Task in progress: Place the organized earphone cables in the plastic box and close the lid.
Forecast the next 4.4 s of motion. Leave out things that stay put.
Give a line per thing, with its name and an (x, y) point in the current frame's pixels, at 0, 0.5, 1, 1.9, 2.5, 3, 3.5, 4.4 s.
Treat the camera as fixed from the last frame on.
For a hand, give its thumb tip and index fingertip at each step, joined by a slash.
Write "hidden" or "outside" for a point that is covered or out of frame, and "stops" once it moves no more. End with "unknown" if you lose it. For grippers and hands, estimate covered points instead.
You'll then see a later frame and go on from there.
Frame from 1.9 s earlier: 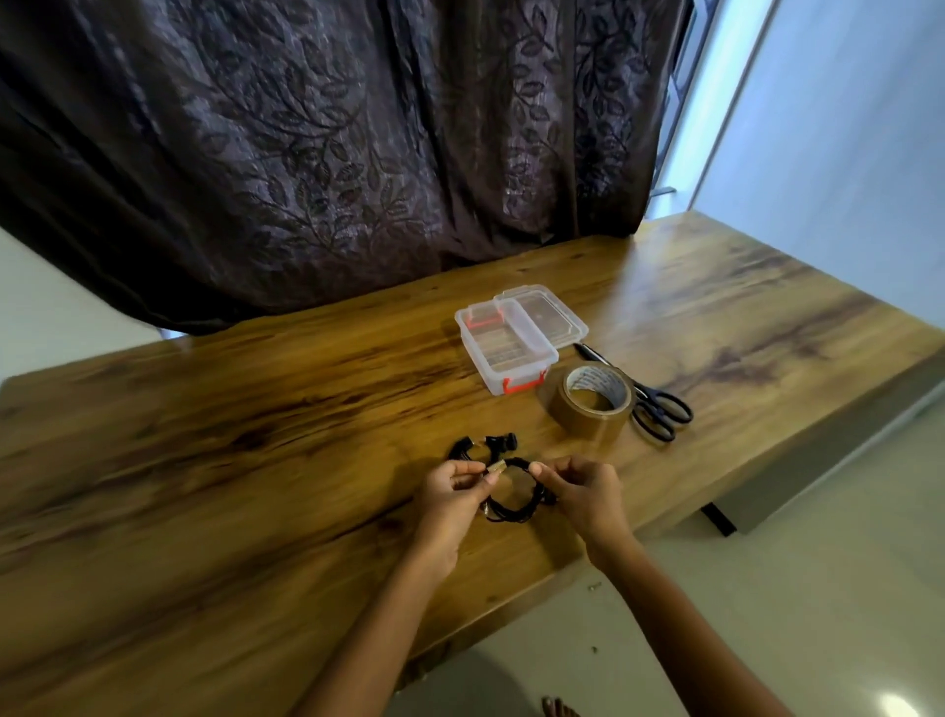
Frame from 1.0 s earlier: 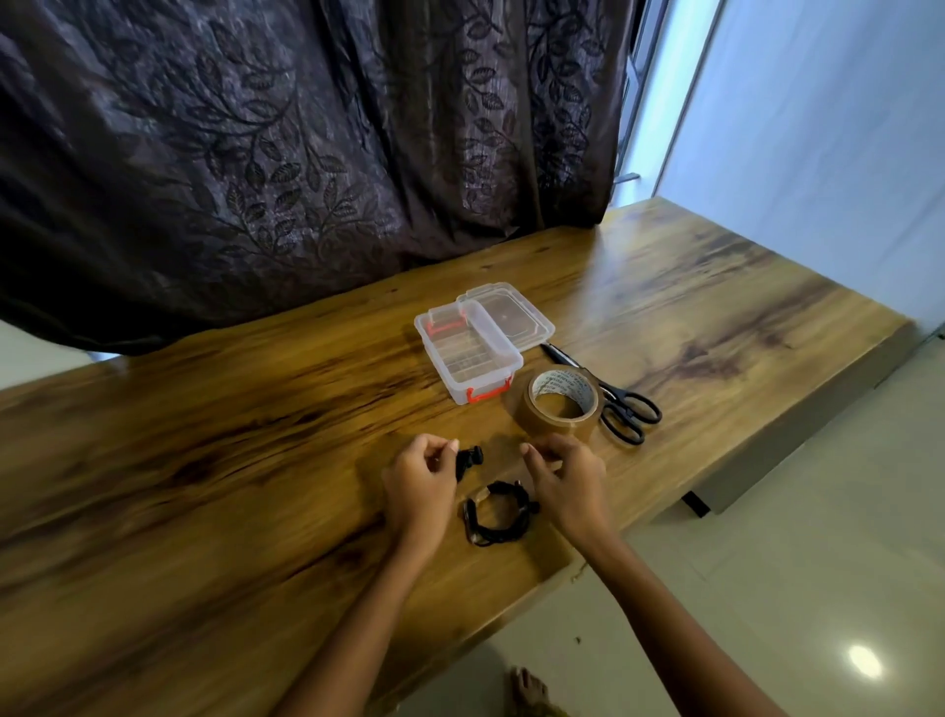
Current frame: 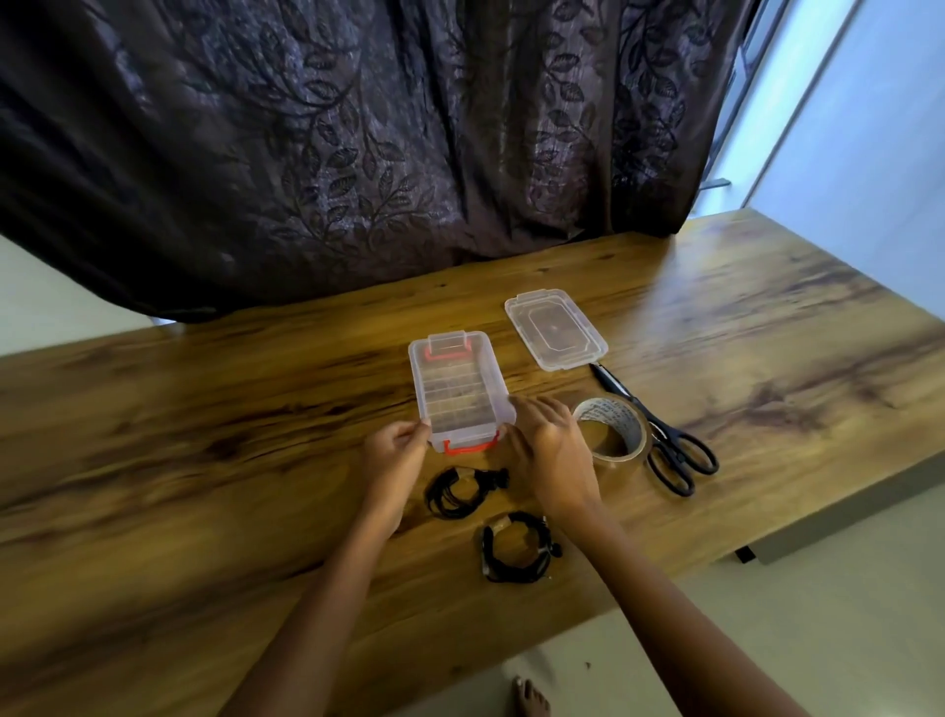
coiled black earphone cable: (517, 547) (517, 547) (517, 547) (513, 548) (483, 392) (449, 377) stops
coiled black earphone cable: (462, 492) (453, 495) (466, 401) (462, 411) stops
clear plastic lid: (557, 328) (557, 328) (557, 328) (557, 328) (557, 328) (557, 328) (557, 322) (461, 324)
right hand: (507, 424)/(510, 404) (474, 465)/(479, 465) (484, 367)/(485, 370) (521, 520)/(529, 514) (512, 370)/(510, 376) (473, 342)/(476, 335) (536, 351)/(535, 346) (517, 356)/(517, 352)

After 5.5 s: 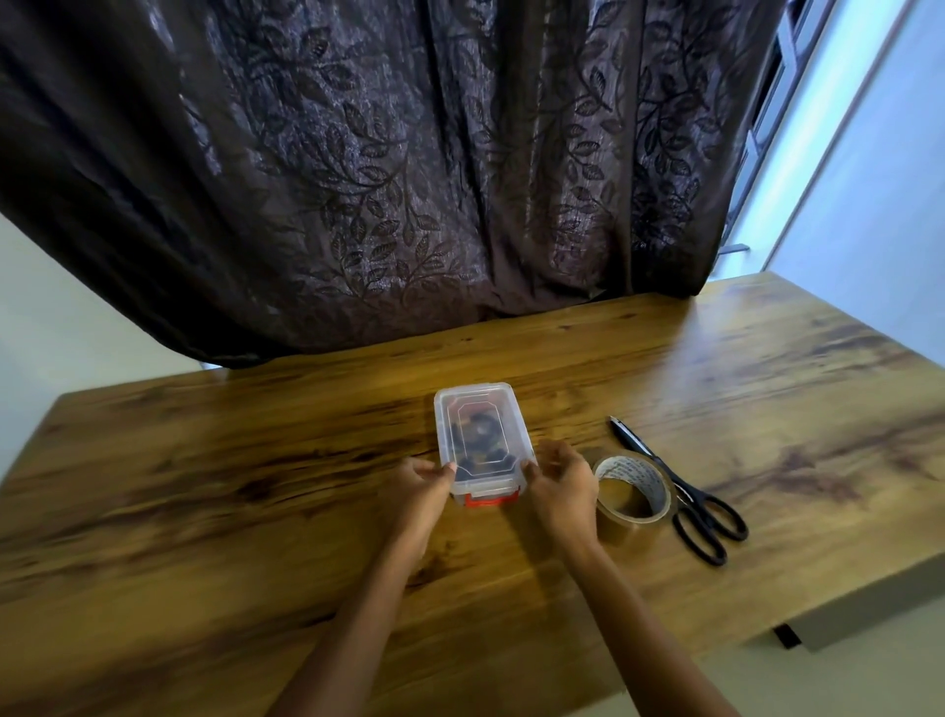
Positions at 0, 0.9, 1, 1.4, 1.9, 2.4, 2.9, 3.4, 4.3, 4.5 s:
clear plastic box with red latches: (484, 448) (483, 441) (482, 440) (482, 446) (483, 446) (480, 442) (487, 433) stops
left hand: (452, 460)/(435, 463) (476, 438)/(455, 391) (476, 437)/(453, 391) (474, 436)/(455, 394) (471, 435)/(452, 397) (468, 434)/(453, 398) (472, 432)/(455, 403) (472, 433)/(449, 412) stops
right hand: (527, 456)/(540, 439) (517, 451)/(501, 415) (532, 496)/(513, 450) (507, 497)/(508, 468) (519, 495)/(512, 459) (508, 490)/(512, 461) (515, 355)/(523, 386) (533, 334)/(490, 373) (514, 343)/(477, 371) (517, 350)/(490, 375)

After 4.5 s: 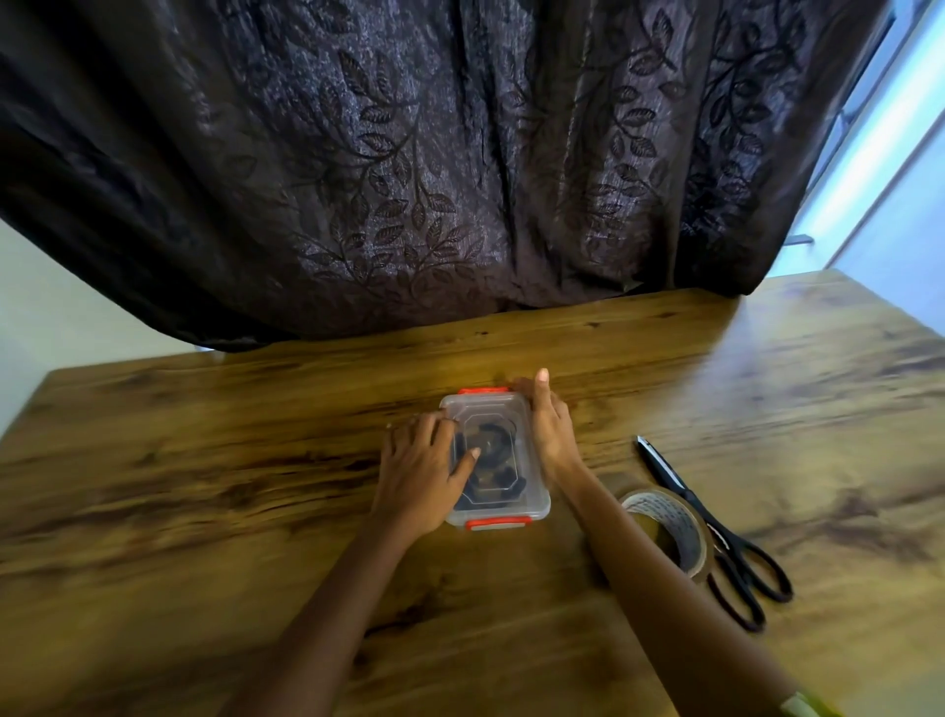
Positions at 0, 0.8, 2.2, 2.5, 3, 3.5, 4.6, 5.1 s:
coiled black earphone cable: (490, 439) (531, 405) hidden hidden hidden hidden hidden hidden
coiled black earphone cable: (495, 478) (536, 444) hidden hidden hidden hidden hidden hidden
clear plastic box with red latches: (495, 463) (533, 428) (908, 340) (929, 331) (942, 327) stops
clear plastic lid: (495, 457) (534, 424) (916, 330) (938, 322) outside stops
roll of brown tape: (657, 538) (657, 538) (657, 538) (657, 538) (657, 538) (657, 538) (697, 511) (933, 437)
black scissors: (719, 535) (719, 535) (719, 535) (719, 535) (719, 535) (719, 535) (739, 507) outside
left hand: (475, 447)/(455, 420) (485, 430)/(501, 428) (916, 343)/(886, 345) (896, 340)/(883, 342) (877, 338)/(890, 340) (792, 373)/(812, 375) (753, 556)/(675, 441) outside/(899, 384)
right hand: (537, 363)/(504, 384) (587, 456)/(587, 438) outside outside/(910, 352) outside/(935, 326) (863, 419)/(848, 397) (748, 569)/(768, 512) outside

